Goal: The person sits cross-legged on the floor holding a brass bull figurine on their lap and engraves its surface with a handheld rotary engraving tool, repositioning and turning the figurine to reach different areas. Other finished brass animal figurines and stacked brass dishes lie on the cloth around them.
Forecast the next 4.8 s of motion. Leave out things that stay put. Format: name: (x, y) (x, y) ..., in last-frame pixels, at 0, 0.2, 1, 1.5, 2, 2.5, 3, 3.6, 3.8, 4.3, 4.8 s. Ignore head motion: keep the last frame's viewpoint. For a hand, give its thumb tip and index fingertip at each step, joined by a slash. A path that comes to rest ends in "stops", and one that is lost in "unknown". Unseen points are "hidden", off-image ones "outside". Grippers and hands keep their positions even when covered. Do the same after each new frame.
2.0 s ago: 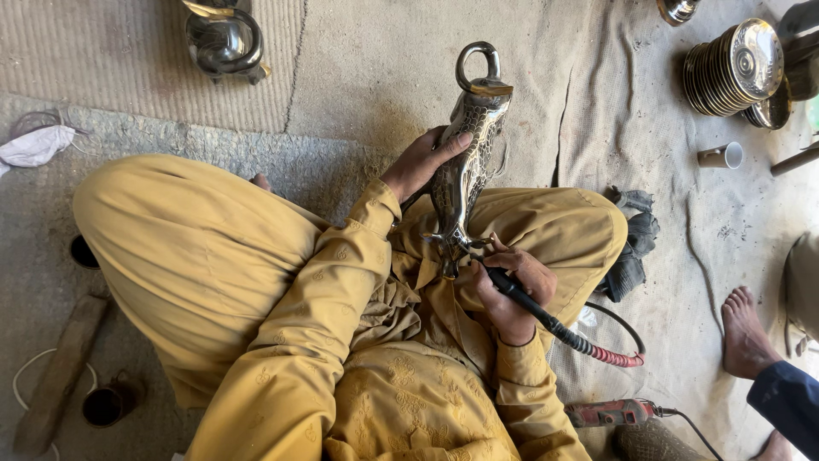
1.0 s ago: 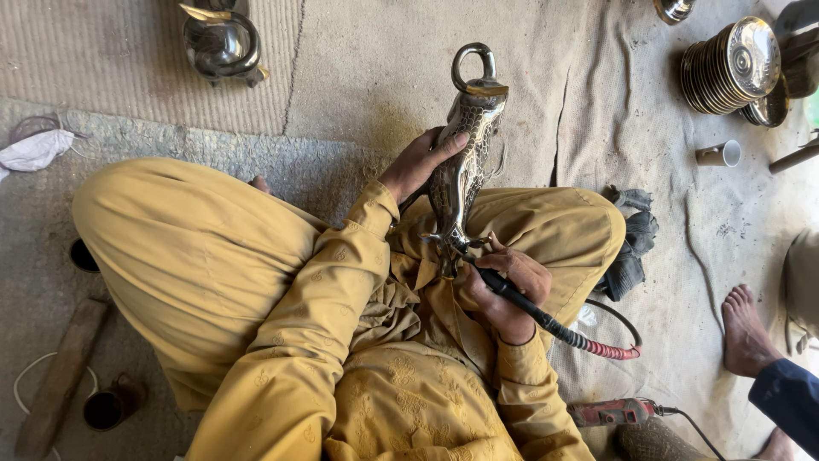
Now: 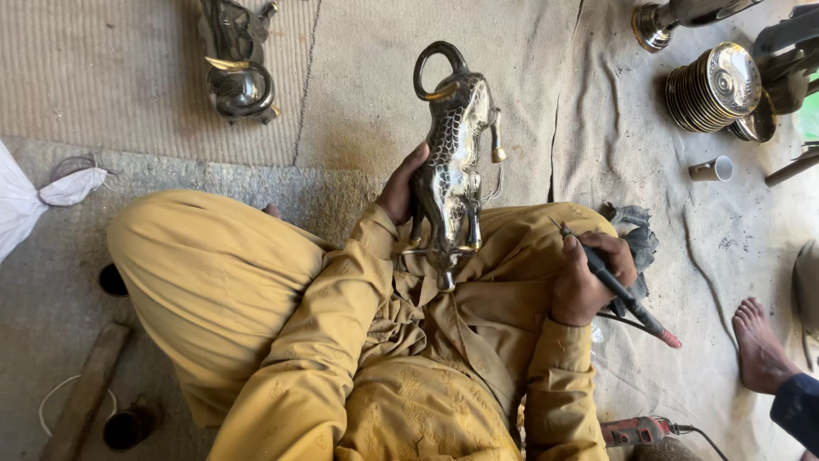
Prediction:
engraved brass bull figurine: (453, 164) (444, 162) (423, 165) (417, 129) (401, 98) (401, 106) (409, 103) (396, 108) (393, 109) (400, 46) (376, 12)
black rotary engraving handpiece: (604, 274) (597, 274) (591, 271) (597, 266) (597, 273) (582, 262) (569, 256) (573, 257) (573, 254) (565, 253) (566, 253)
left hand: (422, 144)/(448, 141) (407, 131)/(453, 135) (385, 139)/(443, 143) (421, 141)/(392, 127) (404, 130)/(370, 120) (394, 86)/(375, 126) (396, 88)/(388, 80) (407, 99)/(349, 102) (442, 128)/(359, 110) (422, 85)/(370, 16) (391, 49)/outside
right hand: (574, 235)/(585, 241) (568, 238)/(579, 243) (566, 234)/(575, 238) (580, 233)/(587, 240) (574, 234)/(584, 240) (557, 227)/(566, 232) (539, 225)/(551, 228) (543, 224)/(554, 228) (543, 223)/(555, 228) (536, 223)/(547, 227) (536, 222)/(547, 226)

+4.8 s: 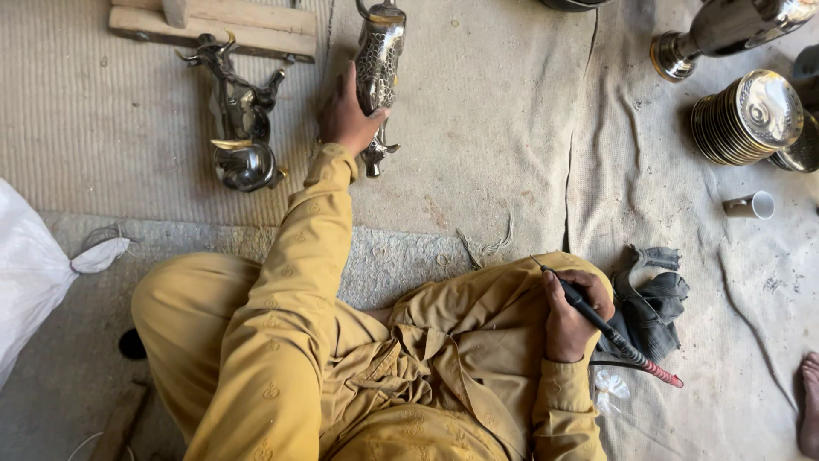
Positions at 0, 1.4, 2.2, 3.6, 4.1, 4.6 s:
smooth brass bull figurine: (241, 115) (254, 92) (442, 193) (476, 167) (482, 171) (490, 183)
black rotary engraving handpiece: (582, 306) (590, 306) (592, 309) (597, 325) (593, 321) (595, 317)
left hand: (395, 104)/(349, 40) (283, 117)/(254, 51) (447, 128)/(402, 73) (494, 150)/(452, 147) (452, 125)/(430, 114) (455, 133)/(458, 100)
right hand: (548, 273)/(561, 277) (555, 272)/(568, 276) (556, 274)/(568, 276) (568, 283)/(580, 289) (562, 282)/(573, 285) (561, 276)/(573, 281)

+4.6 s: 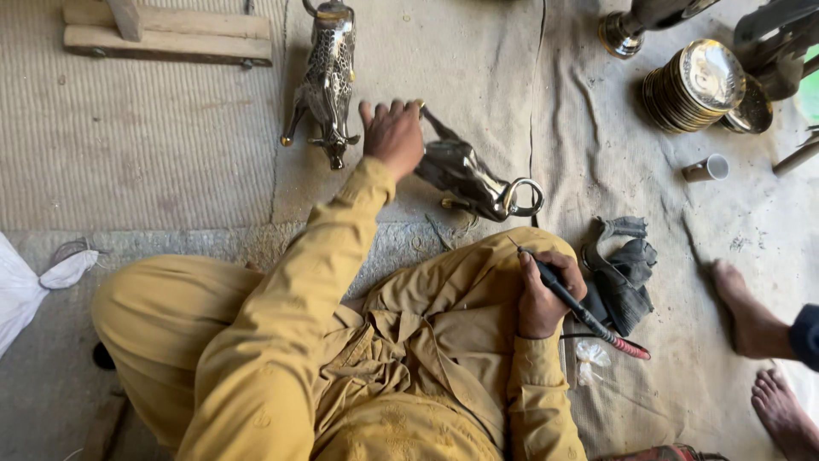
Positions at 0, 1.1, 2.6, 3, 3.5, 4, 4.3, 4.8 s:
smooth brass bull figurine: (454, 170) (419, 211) (439, 267) stops
black rotary engraving handpiece: (561, 291) (556, 289) (505, 290) (511, 282) (510, 279) (510, 284) (508, 286) (503, 290)
left hand: (415, 124)/(415, 91) (438, 165)/(444, 194) (424, 230)/(444, 229) stops
right hand: (526, 254)/(538, 258) (521, 257)/(534, 260) (467, 264)/(481, 264) (473, 255)/(485, 257) (471, 254)/(480, 254) (468, 261)/(478, 261) (466, 266)/(478, 265) (462, 273)/(471, 272)

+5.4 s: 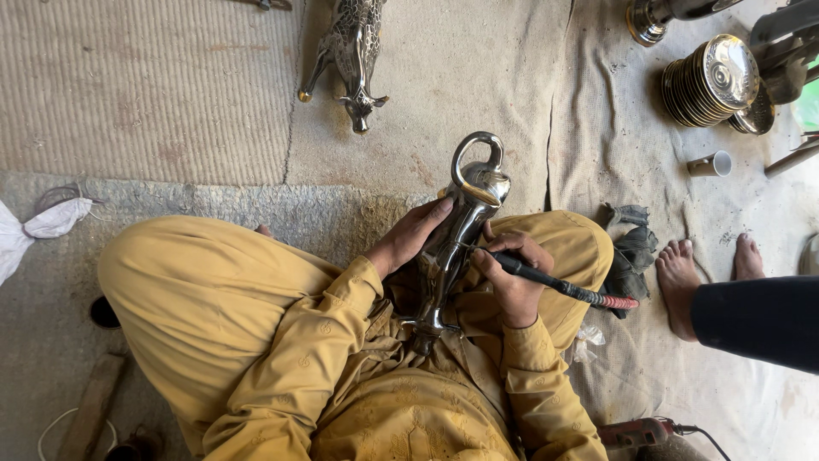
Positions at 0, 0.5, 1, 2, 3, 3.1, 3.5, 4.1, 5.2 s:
black rotary engraving handpiece: (522, 269) (541, 288) (533, 283) stops
left hand: (447, 201)/(462, 202) (441, 199)/(467, 213) (449, 202)/(466, 222) (454, 201)/(468, 226) stops
right hand: (478, 251)/(490, 250) (505, 261)/(523, 259) (499, 250)/(514, 253) (493, 248)/(509, 251) (490, 248)/(506, 248) (490, 246)/(505, 247) (486, 243)/(502, 245) (492, 248)/(505, 250) (488, 250)/(502, 250)

